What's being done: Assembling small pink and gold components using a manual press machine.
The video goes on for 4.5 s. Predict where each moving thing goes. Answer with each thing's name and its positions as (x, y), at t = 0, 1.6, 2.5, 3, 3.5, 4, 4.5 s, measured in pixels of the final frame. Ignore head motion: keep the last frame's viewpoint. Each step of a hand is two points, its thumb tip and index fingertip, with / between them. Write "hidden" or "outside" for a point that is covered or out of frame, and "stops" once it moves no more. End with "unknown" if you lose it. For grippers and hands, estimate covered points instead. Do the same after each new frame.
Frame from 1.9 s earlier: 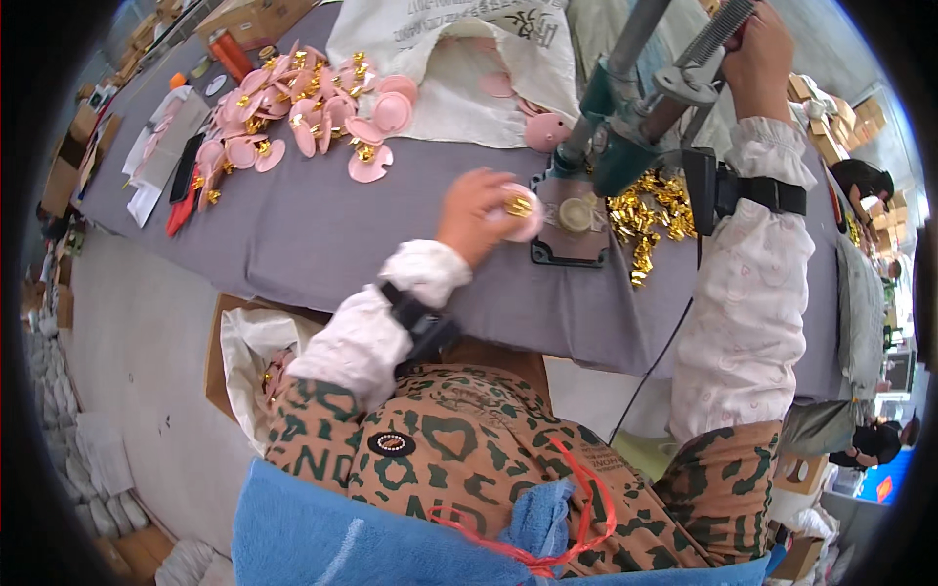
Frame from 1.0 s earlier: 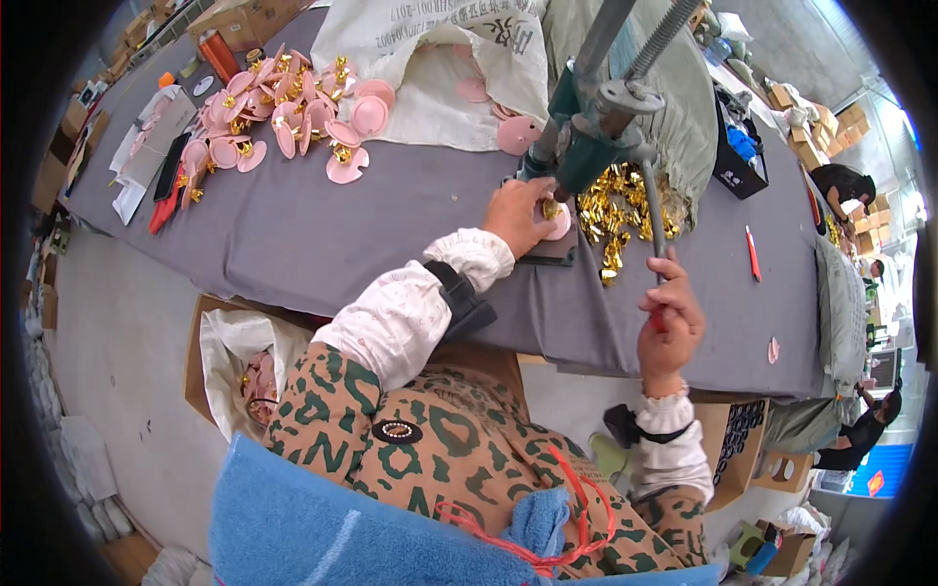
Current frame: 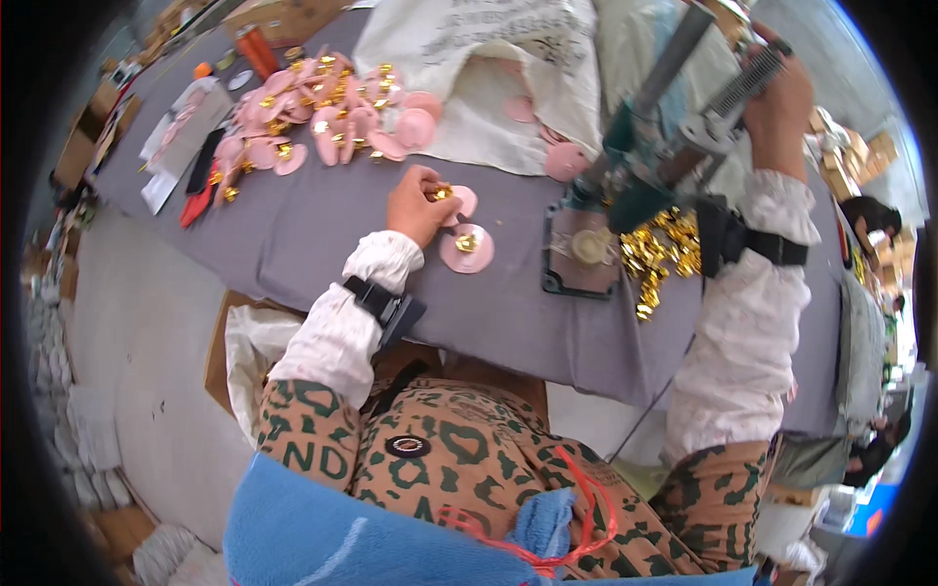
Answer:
metal press lever with red grip: (733, 125) (734, 131) (745, 111) (736, 122) (727, 130) (725, 111) (704, 297)
pink disc with gold fitting: (466, 248) (512, 270) hidden hidden hidden hidden hidden
pink disc with gold fitting: (454, 202) (505, 253) hidden hidden hidden hidden hidden
pink disc with gold fitting: (387, 145) (387, 145) (387, 145) (420, 163) (569, 227) (587, 251) (594, 250)
left hand: (458, 201)/(438, 181) (523, 251)/(515, 228) (289, 269)/(290, 253) (417, 164)/(426, 153) (581, 245)/(574, 224) (580, 250)/(581, 229) (592, 253)/(590, 214)
right hand: (763, 49)/(754, 32) (752, 62)/(753, 37) (758, 46)/(751, 24) (771, 47)/(760, 27) (763, 34)/(753, 32) (755, 32)/(741, 27) (726, 349)/(710, 331)

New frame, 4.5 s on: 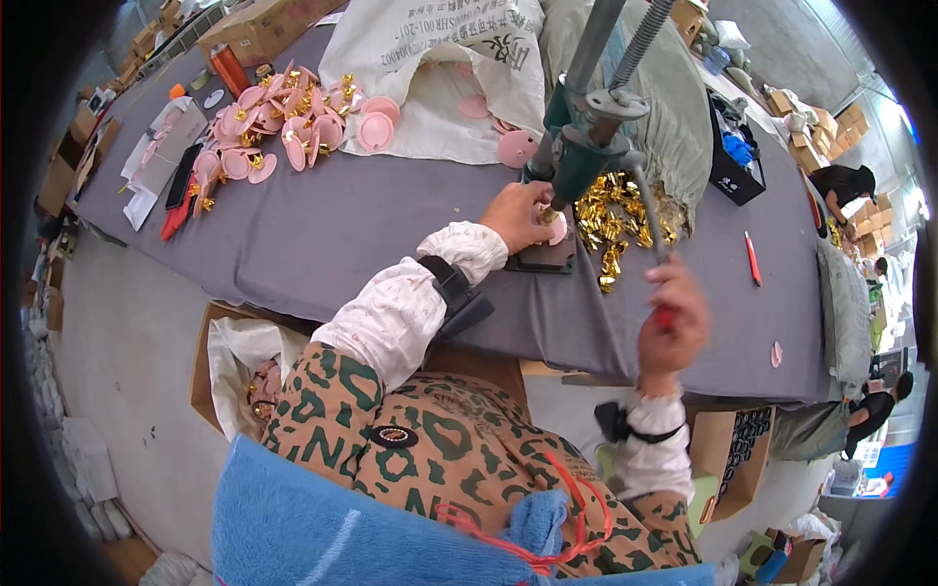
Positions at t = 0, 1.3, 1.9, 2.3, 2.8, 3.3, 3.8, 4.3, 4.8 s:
metal press lever with red grip: (657, 249) (683, 103) (693, 108) (646, 259) (672, 92) (664, 85) (688, 81) (695, 96) (660, 94)
pink disc with gold fitting: (551, 226) (445, 223) (445, 223) (445, 223) (445, 223) (360, 244) hidden hidden hidden
pink disc with gold fitting: (375, 130) (420, 136) (559, 225) (552, 225) (515, 218) (355, 231) hidden hidden hidden
pink disc with gold fitting: hidden hidden hidden hidden hidden hidden (310, 150) (347, 163) (526, 223)
left hand: (551, 231)/(546, 195) (422, 154)/(419, 137) (546, 236)/(538, 201) (559, 238)/(548, 201) (528, 209)/(519, 186) (361, 236)/(354, 229) (308, 200)/(292, 168) (344, 171)/(338, 165) (517, 223)/(524, 205)
right hand: (688, 298)/(668, 281) (690, 13)/outside (712, 42)/(707, 23) (660, 315)/(641, 304) (703, 17)/outside (696, 9)/outside (706, 23)/(692, 6) (702, 18)/(694, 3) (687, 4)/(678, 6)

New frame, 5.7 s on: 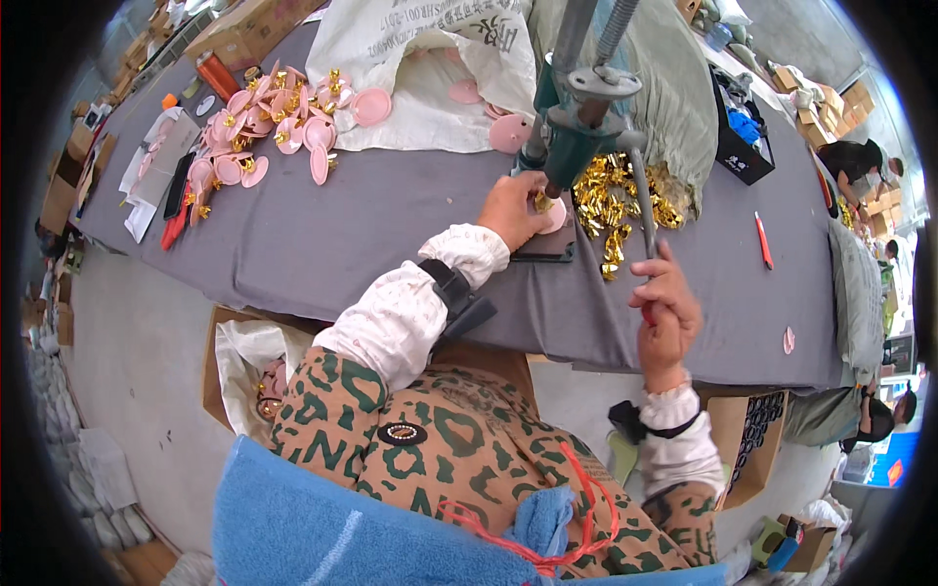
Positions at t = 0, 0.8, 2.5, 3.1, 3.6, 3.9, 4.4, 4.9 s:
metal press lever with red grip: (649, 246) (684, 71) (675, 64) (675, 68) (714, 60) (711, 59) (713, 67) (661, 69)
pink disc with gold fitting: (547, 212) (403, 219) (403, 219) (336, 244) hidden hidden hidden hidden
pink disc with gold fitting: (319, 164) hidden (537, 212) (325, 233) hidden hidden hidden hidden
pink disc with gold fitting: hidden hidden hidden hidden hidden hidden (284, 142) (392, 176)
left hand: (548, 220)/(541, 183) (344, 168)/(336, 149) (546, 210)/(537, 177) (335, 243)/(327, 231) (208, 222)/(191, 210) (207, 208)/(201, 184) (300, 162)/(290, 146) (386, 167)/(393, 157)
right hand: (669, 298)/(648, 294) outside outside outside outside outside outside outside

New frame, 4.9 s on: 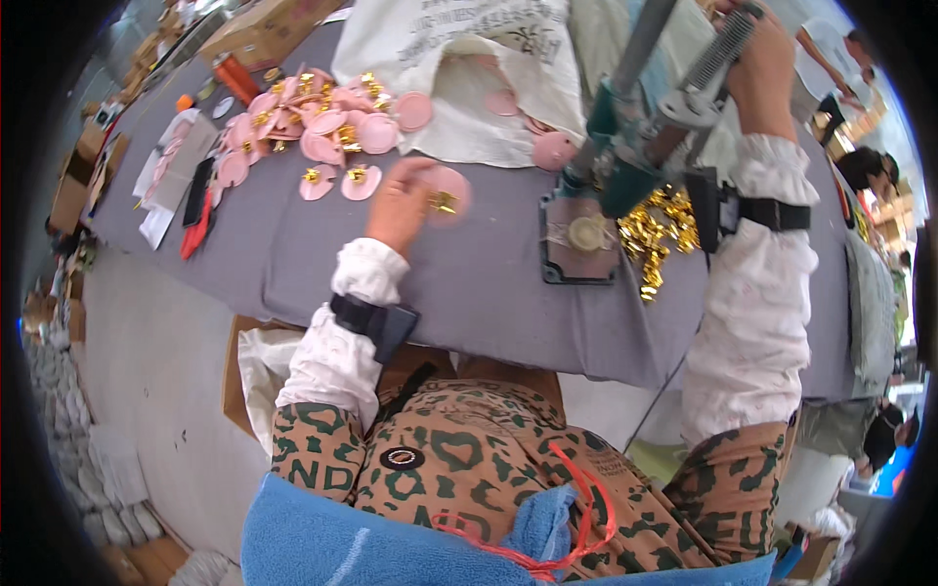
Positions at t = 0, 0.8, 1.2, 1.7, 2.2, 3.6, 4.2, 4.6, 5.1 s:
metal press lever with red grip: (715, 103) (748, 161) (729, 255) (736, 98) (720, 118) (719, 98) (742, 84) (710, 91) (703, 83)
pink disc with gold fitting: (444, 195) (588, 240) (589, 240) (463, 259) (463, 259) (472, 263) (286, 393) hidden hidden
pink disc with gold fitting: (361, 182) (361, 182) (361, 182) (361, 182) (591, 246) (477, 253) hidden hidden hidden
pink disc with gold fitting: (317, 182) (317, 182) (317, 182) (317, 182) (317, 182) (317, 182) (317, 182) (329, 168) (342, 207)
left hand: (433, 182)/(440, 171) (587, 246)/(578, 213) (593, 241)/(588, 202) (428, 204)/(418, 181) (594, 240)/(585, 194) (476, 256)/(464, 239) (282, 353)/(269, 350) (329, 185)/(328, 163) (333, 208)/(335, 189)
right hand: (743, 11)/outside (809, 128)/(797, 111) (789, 306)/(751, 284) (750, 16)/outside (744, 8)/(735, 5) (737, 21)/(714, 1) (760, 25)/(744, 3) (733, 16)/outside (726, 12)/outside

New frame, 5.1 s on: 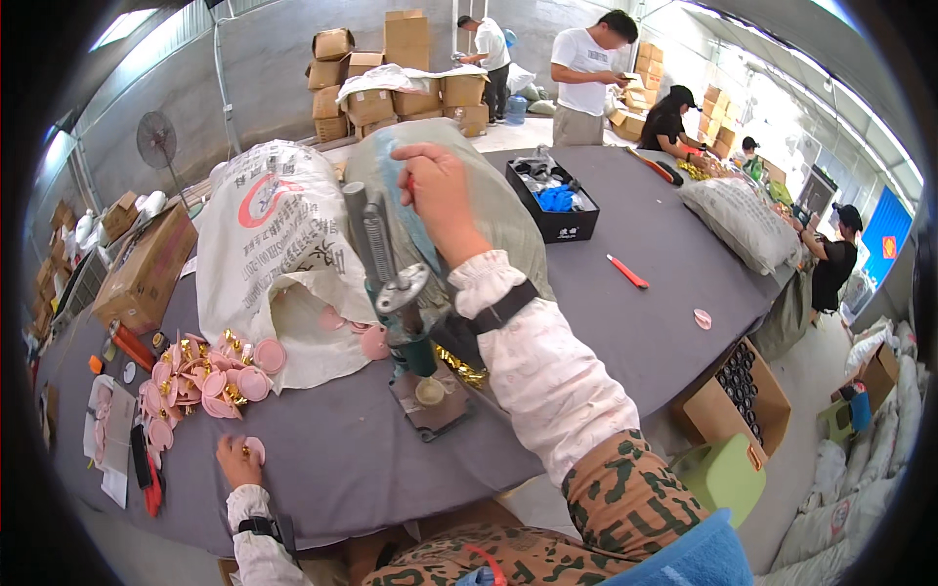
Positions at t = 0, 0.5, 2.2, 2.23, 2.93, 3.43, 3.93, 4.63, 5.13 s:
metal press lever with red grip: (425, 234) (444, 247) (458, 217) (458, 219) (450, 255) (485, 286) (479, 295) (451, 210) (476, 198)
pink disc with gold fitting: (252, 451) (400, 403) (363, 435) (363, 435) (363, 435) (363, 435) (363, 435) (370, 442) hidden
pink disc with gold fitting: (268, 355) (268, 355) (259, 354) (262, 353) (366, 388) (426, 393) (432, 391) (363, 433) hidden
left hand: (247, 453)/(241, 437) (411, 399)/(382, 367) (282, 352)/(267, 344) (271, 346)/(256, 342) (365, 391)/(356, 373) (427, 400)/(405, 365) (440, 391)/(419, 368) (365, 440)/(357, 428) (246, 513)/(226, 491)
right hand: (413, 161)/(392, 159) (421, 148)/(401, 146) (436, 148)/(419, 140) (432, 150)/(416, 142) (424, 138)/(408, 144) (524, 222)/(505, 214) (515, 227)/(495, 241) (429, 142)/(417, 133) (451, 133)/(437, 125)

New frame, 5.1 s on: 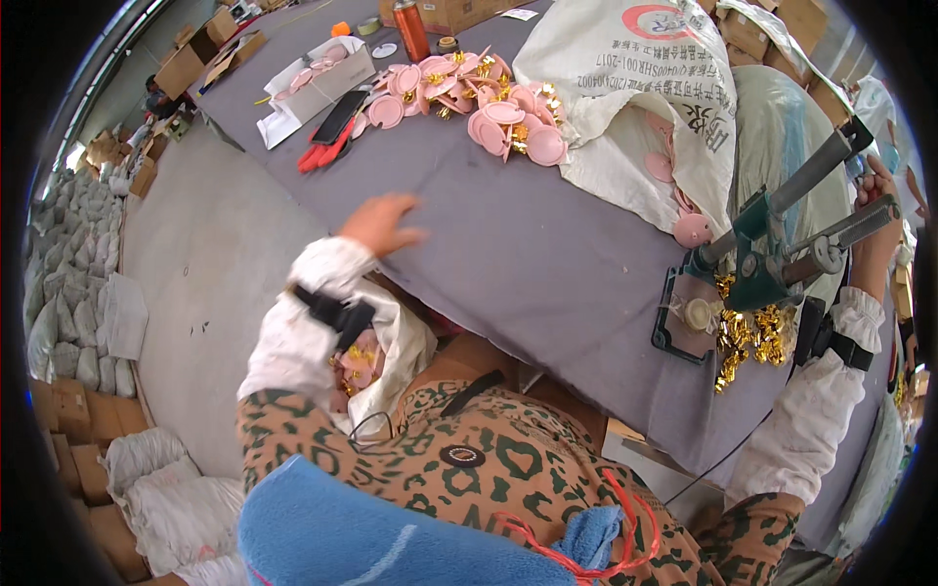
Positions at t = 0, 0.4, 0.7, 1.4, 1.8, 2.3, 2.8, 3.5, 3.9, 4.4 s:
metal press lever with red grip: (850, 234) (853, 247) (845, 243) (818, 252) (819, 255) (767, 379) (828, 241) (827, 242) (822, 239) (778, 378)
pink disc with gold fitting: (545, 145) (545, 145) (573, 202) (668, 280) (698, 316) (699, 318) (675, 304) hidden hidden hidden
pink disc with gold fitting: hidden hidden (558, 213) (551, 222) (551, 222) (551, 222) (551, 222) (556, 221) (686, 308) (696, 313)
pink disc with gold fitting: hidden hidden (557, 184) (537, 206) stops
pink disc with gold fitting: hidden (524, 132) (592, 173) stops
left hand: (421, 239)/(419, 204) (517, 162)/(511, 119) (557, 242)/(567, 198) (654, 270)/(664, 261) (690, 315)/(693, 290) (697, 317)/(701, 289) (678, 305)/(679, 275) (559, 230)/(566, 207) (681, 316)/(686, 294) (693, 319)/(699, 293)
right hand: (876, 177)/(868, 154) (879, 182)/(867, 159) (878, 178)/(867, 158) (870, 162)/(867, 162) (873, 162)/(866, 155) (758, 433)/(749, 421) (868, 163)/(861, 143) (861, 175)/(860, 151) (856, 161)/(853, 158) (770, 442)/(763, 423)

